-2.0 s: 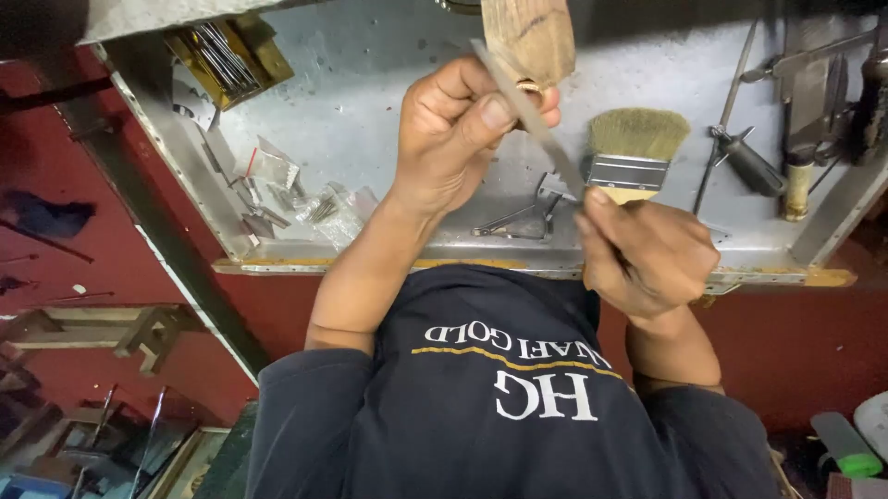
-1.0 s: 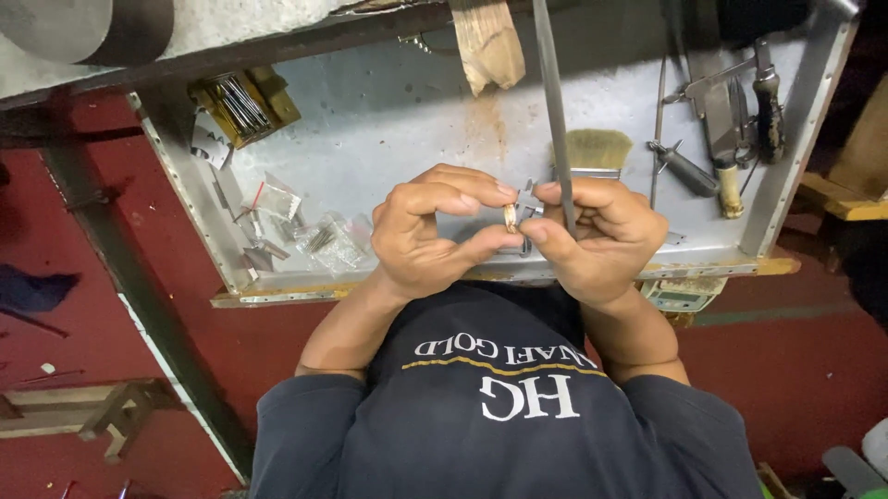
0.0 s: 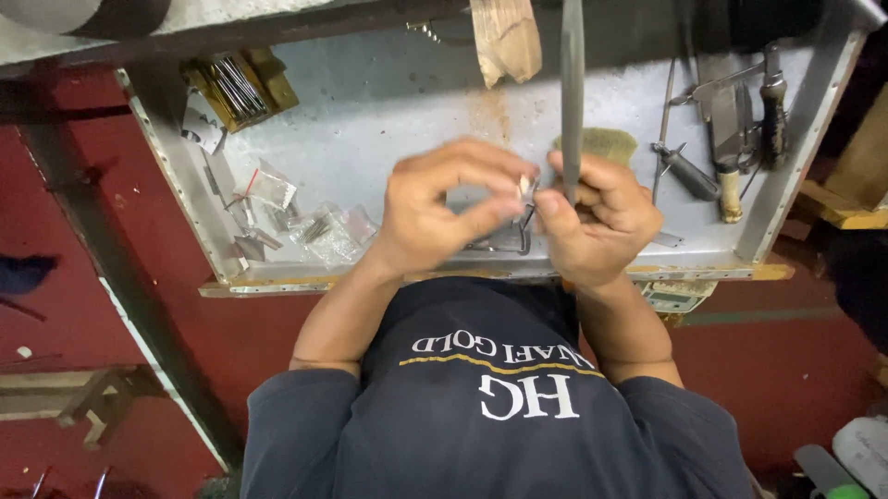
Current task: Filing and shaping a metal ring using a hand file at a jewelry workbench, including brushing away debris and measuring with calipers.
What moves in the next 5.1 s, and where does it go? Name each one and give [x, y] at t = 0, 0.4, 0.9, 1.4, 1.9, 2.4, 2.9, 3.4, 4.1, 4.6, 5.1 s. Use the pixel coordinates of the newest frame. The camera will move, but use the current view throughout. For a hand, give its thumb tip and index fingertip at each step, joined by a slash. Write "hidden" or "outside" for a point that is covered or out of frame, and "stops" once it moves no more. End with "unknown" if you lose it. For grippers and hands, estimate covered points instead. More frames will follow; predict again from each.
small gold ring: [523, 187] [502, 98] [502, 96] [501, 97] [499, 94] [498, 94] [499, 94] [499, 98] [501, 101] [519, 182] [522, 197]
steel hand file: [572, 90] [542, 144] [527, 157] [527, 160] [527, 158] [527, 158] [530, 160] [529, 164] [525, 159] [620, 131] [598, 160]
left hand: [525, 196]/[521, 183] [496, 111]/[495, 101] [494, 112]/[495, 101] [492, 110]/[499, 106] [488, 107]/[496, 106] [485, 105]/[494, 104] [486, 104]/[495, 103] [488, 108]/[495, 105] [493, 114]/[494, 103] [505, 193]/[516, 183] [511, 201]/[529, 174]
right hand: [546, 192]/[545, 169] [543, 211]/[557, 175] [539, 217]/[545, 188] [534, 216]/[542, 187] [535, 215]/[543, 187] [535, 214]/[544, 186] [539, 215]/[548, 189] [539, 218]/[548, 194] [534, 216]/[542, 191] [550, 203]/[561, 174] [521, 209]/[531, 201]

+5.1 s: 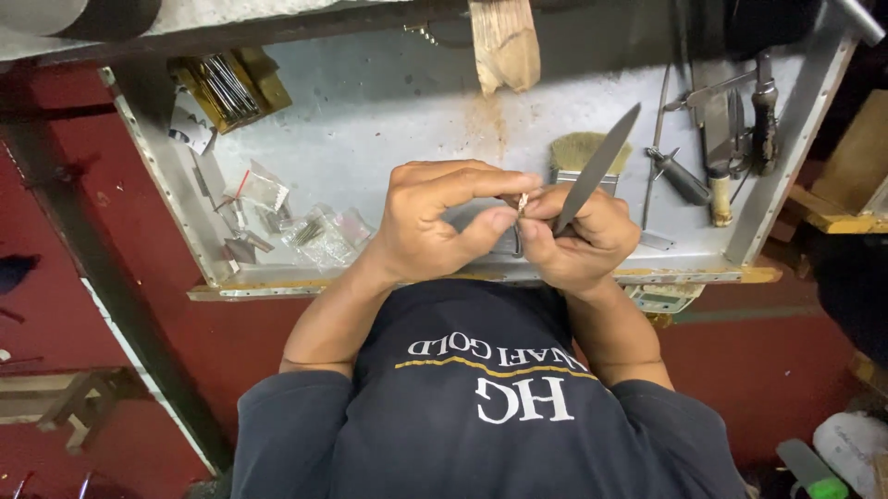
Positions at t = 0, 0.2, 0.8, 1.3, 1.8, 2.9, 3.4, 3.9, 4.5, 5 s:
small gold ring: [523, 202] [530, 203] [516, 210] [517, 206] [488, 110] [495, 106] stops
steel hand file: [598, 166] [607, 164] [619, 129] [620, 127] [547, 120] [518, 161] stops
left hand: [513, 208]/[532, 180] [519, 200]/[537, 181] [524, 230]/[498, 204] [522, 227]/[477, 192] [489, 129]/[483, 109] [496, 125]/[487, 110] stops
right hand: [521, 214]/[530, 206] [527, 214]/[538, 206] [529, 210]/[543, 192] [528, 204]/[542, 188] [546, 196]/[547, 154] [524, 210]/[531, 177] [521, 211]/[530, 180] stops

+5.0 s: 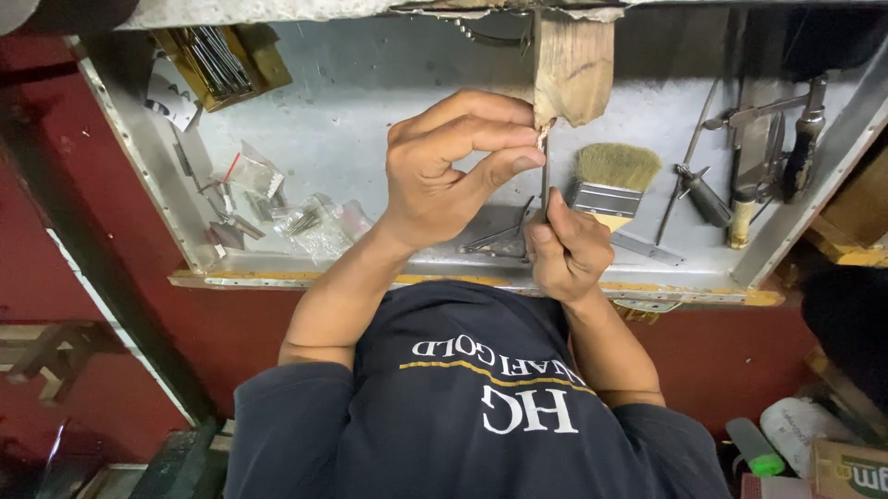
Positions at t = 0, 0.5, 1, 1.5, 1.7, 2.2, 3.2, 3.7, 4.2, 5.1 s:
small gold ring: [542, 134] [541, 134] [538, 133] [537, 135] [539, 133] [538, 134] [551, 231] [547, 233] [551, 234] [533, 213]
steel hand file: [545, 177] [545, 175] [546, 175] [558, 179] [545, 177] [544, 175] [683, 177] [669, 169] [676, 170] outside
left hand: [539, 159]/[535, 140] [539, 159]/[535, 139] [539, 159]/[536, 140] [534, 157]/[532, 139] [534, 155]/[529, 137] [534, 152]/[532, 135] [535, 242]/[550, 225] [545, 238]/[567, 231] [546, 251]/[572, 230] [542, 236]/[526, 216]
right hand: [538, 225]/[555, 196] [536, 222]/[553, 192] [541, 220]/[557, 191] [552, 228]/[572, 200] [544, 227]/[559, 197] [541, 221]/[554, 195] [563, 235]/[572, 223] [545, 233]/[556, 221] [546, 232]/[558, 218] [402, 407]/[430, 432]

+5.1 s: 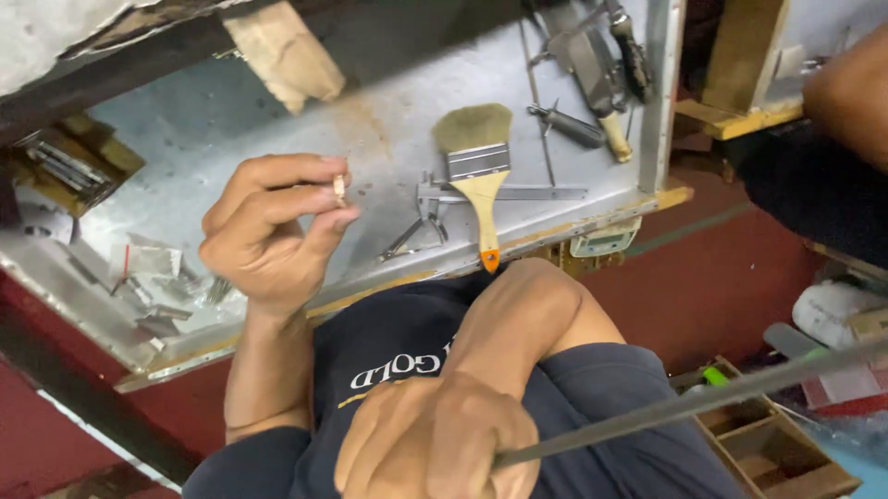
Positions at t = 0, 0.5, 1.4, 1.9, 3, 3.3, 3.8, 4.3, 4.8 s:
small gold ring: [339, 190] [345, 169] [328, 119] [327, 118] [333, 123] [336, 120] [346, 116] stops
steel hand file: [694, 405] [646, 126] [396, 157] [388, 158] [436, 171] [424, 189] [397, 160] [396, 155] [393, 151]
left hand: [358, 207]/[334, 194] [361, 187]/[343, 172] [333, 136]/[322, 126] [329, 137]/[323, 124] [315, 133]/[335, 130] [320, 134]/[335, 135] [324, 126]/[334, 133] [326, 122]/[337, 123] [327, 119]/[336, 122]
right hand: [288, 413]/[339, 430] [538, 251]/[503, 258] [416, 198]/[406, 158] [410, 202]/[400, 163] [446, 210]/[449, 167] [450, 218]/[447, 188] [449, 211]/[437, 195] [448, 206]/[435, 192] [445, 200]/[430, 190]

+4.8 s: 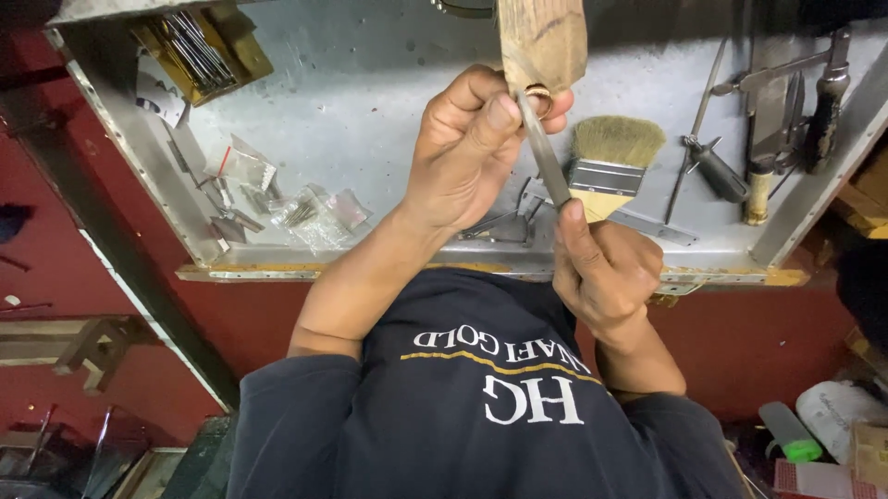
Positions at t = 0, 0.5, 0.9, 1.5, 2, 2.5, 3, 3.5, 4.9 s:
small gold ring: [536, 103] [534, 100] [531, 101] [535, 100] [537, 96] [533, 99] [536, 94] [531, 103] [534, 235]
steel hand file: [542, 150] [543, 144] [566, 158] [545, 151] [544, 145] [557, 158] [543, 146] [624, 150] [633, 132]
left hand: [510, 105]/[517, 111] [510, 107]/[519, 110] [507, 105]/[515, 112] [512, 105]/[519, 110] [511, 104]/[519, 105] [509, 103]/[519, 108] [509, 106]/[516, 110] [511, 115]/[520, 112] [536, 245]/[549, 224]
right hand: [571, 216]/[575, 210] [576, 211]/[575, 207] [586, 228]/[592, 219] [570, 220]/[575, 214] [575, 215]/[573, 211] [583, 228]/[585, 219] [569, 215]/[570, 211] [592, 232]/[628, 206] [540, 239]/[558, 225]

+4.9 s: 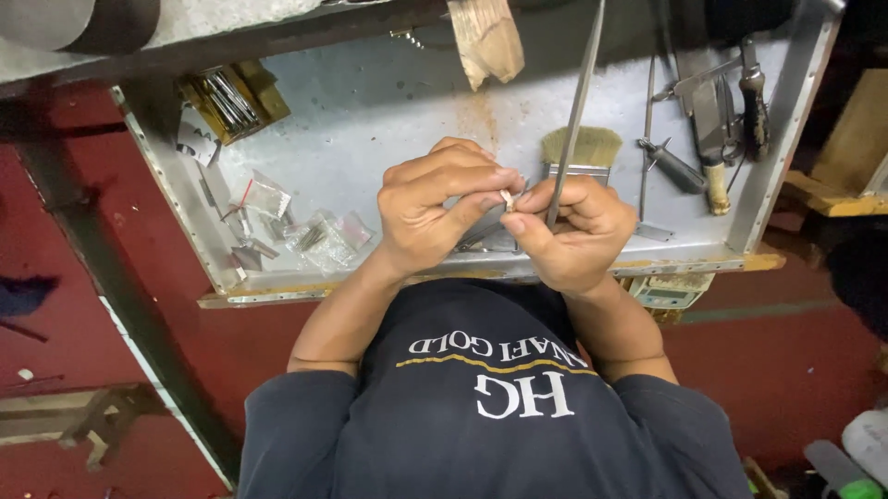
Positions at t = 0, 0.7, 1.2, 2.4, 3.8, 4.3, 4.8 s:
small gold ring: [506, 200] [514, 200] [508, 191] [507, 194] [502, 206] [505, 206] [493, 148]
steel hand file: [576, 111] [568, 109] [567, 111] [591, 142] [575, 118] [521, 120] [499, 108]
left hand: [505, 198]/[513, 177] [499, 198]/[495, 182] [494, 207]/[507, 183] [499, 199]/[498, 178] [505, 212]/[494, 195] [508, 202]/[500, 202] [480, 153]/[488, 164]
right hand: [515, 209]/[529, 198] [507, 210]/[516, 178] [504, 198]/[520, 173] [513, 198]/[526, 192] [517, 203]/[520, 186] [518, 212]/[506, 188] [509, 180]/[514, 147]

